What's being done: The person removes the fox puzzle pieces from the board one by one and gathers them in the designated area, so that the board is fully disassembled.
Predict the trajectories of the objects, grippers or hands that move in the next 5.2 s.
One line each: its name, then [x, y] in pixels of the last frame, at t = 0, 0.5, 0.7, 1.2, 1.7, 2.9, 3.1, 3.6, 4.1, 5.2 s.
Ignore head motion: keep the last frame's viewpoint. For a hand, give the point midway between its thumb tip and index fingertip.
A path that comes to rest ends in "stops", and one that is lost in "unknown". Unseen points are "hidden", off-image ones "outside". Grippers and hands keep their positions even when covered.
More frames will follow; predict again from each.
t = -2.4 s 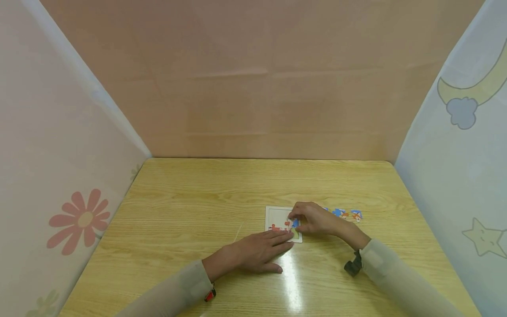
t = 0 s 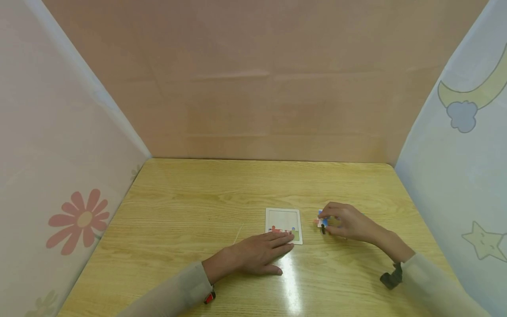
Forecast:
blue, white and orange puzzle piece: [322, 223] [332, 223] [337, 224] [348, 226] [358, 229] [362, 234] stops
right hand: [328, 227] [340, 228] [344, 228] [357, 230] [366, 233] [371, 240] [371, 239] [370, 236] [350, 224] [296, 216]

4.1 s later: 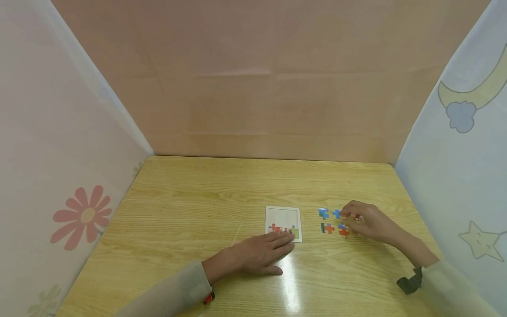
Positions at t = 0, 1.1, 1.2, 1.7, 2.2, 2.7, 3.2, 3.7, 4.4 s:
right hand: [349, 223] [296, 215] [293, 215] [283, 220] [279, 225] stops

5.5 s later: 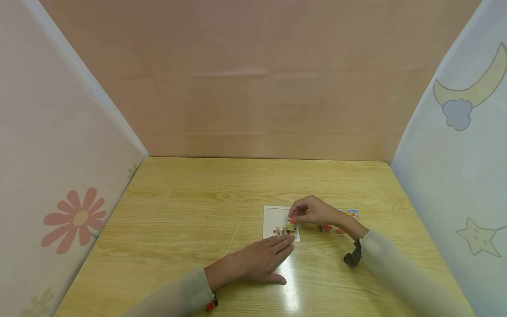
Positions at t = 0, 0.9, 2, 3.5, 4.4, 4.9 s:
orange and green corner puzzle piece: [292, 224] [313, 230] [328, 241] stops
right hand: [296, 223] [318, 229] [333, 241] [324, 233] [296, 221] [288, 222]

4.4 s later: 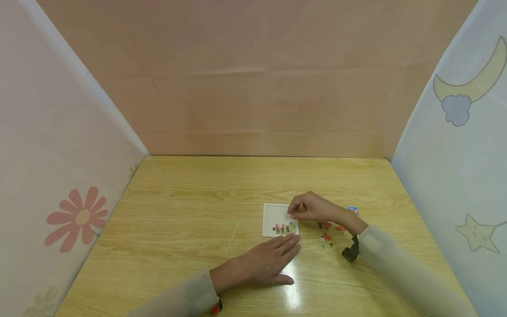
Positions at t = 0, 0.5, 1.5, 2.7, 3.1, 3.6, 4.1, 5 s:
puzzle piece with dark fox legs: [281, 229] [281, 229] [281, 229] [281, 229] [281, 229] [284, 223] [293, 222] [320, 228]
right hand: [295, 218] [287, 219] [281, 227] [283, 228] [283, 228] [287, 224] [296, 221] [324, 227]

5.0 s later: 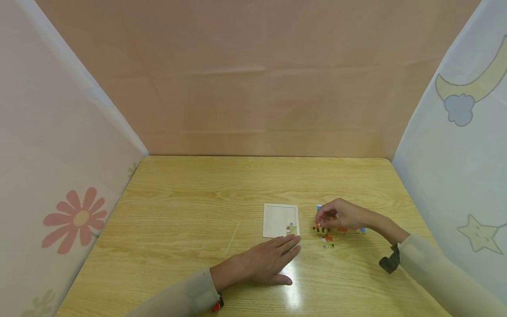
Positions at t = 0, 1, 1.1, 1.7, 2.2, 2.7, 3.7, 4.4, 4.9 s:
puzzle piece with dark fox legs: [321, 229] [340, 239] [341, 239] [343, 241] stops
right hand: [325, 228] [347, 238] [348, 238] [350, 239] [351, 240] [351, 241] [334, 233] [311, 224] [300, 225]

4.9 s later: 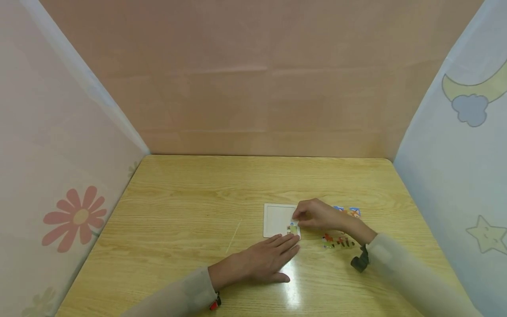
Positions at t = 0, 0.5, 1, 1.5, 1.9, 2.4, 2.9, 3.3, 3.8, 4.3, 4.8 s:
green corner puzzle piece with blue tab: [292, 229] [292, 229] [292, 230] [293, 230] [293, 229] [298, 224] [311, 226] [323, 227] [338, 230] [351, 233] [362, 238]
right hand: [301, 225] [298, 229] [298, 230] [299, 230] [299, 228] [303, 222] [317, 223] [329, 225] [345, 228] [359, 231] [370, 236]

